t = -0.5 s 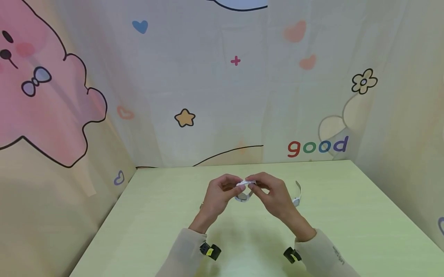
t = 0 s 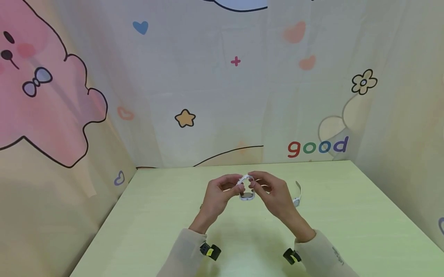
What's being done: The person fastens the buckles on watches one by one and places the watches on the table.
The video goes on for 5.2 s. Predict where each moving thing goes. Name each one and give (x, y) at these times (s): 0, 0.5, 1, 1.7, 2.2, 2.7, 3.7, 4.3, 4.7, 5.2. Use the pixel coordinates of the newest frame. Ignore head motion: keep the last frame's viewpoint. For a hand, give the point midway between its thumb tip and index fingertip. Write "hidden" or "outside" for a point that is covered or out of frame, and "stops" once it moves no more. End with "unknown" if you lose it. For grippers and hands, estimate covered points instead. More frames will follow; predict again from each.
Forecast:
white square-faced watch: (247, 190) (246, 190) (244, 191) (244, 191) (241, 188) (242, 190) (242, 197) (242, 200) stops
left hand: (244, 179) (244, 180) (240, 180) (240, 179) (238, 179) (238, 180) (237, 186) (238, 190) (238, 190) (236, 185)
right hand: (250, 177) (250, 178) (248, 181) (248, 179) (246, 177) (246, 178) (246, 186) (247, 188) (248, 190) (254, 188)

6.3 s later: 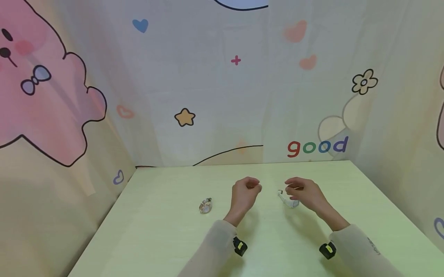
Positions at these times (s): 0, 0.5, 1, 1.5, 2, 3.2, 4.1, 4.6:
left hand: (260, 181) (269, 185) (274, 189) (283, 190) (283, 192) (281, 196) (282, 197) (285, 197)
right hand: (284, 183) (293, 184) (301, 186) (301, 189) (300, 191) (289, 190) stops

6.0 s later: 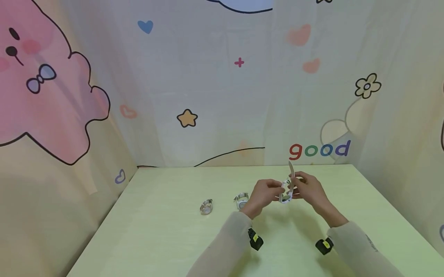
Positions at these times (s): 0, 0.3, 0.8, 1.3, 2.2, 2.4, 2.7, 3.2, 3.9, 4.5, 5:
white square-faced watch: (287, 194) (282, 191) (271, 191) (264, 189) (260, 191) (258, 190) (258, 189) (255, 188) (254, 190) stops
left hand: (283, 184) (278, 182) (270, 178) (260, 174) (250, 169) (247, 167) (244, 166) (243, 164) (245, 168) stops
right hand: (288, 174) (285, 171) (276, 169) (269, 168) (265, 168) (264, 170) (262, 172) (258, 179) (257, 179) stops

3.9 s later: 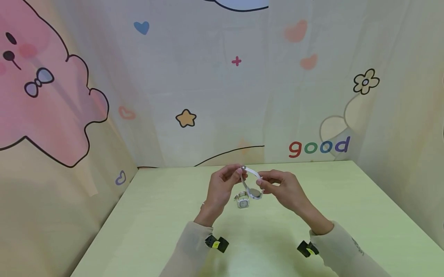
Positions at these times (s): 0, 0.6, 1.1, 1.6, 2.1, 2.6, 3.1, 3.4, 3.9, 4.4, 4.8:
left hand: (244, 167) (245, 167) (244, 167) (245, 167) (245, 168) (247, 167) (249, 168) (250, 168) (250, 169) (250, 172) (252, 174)

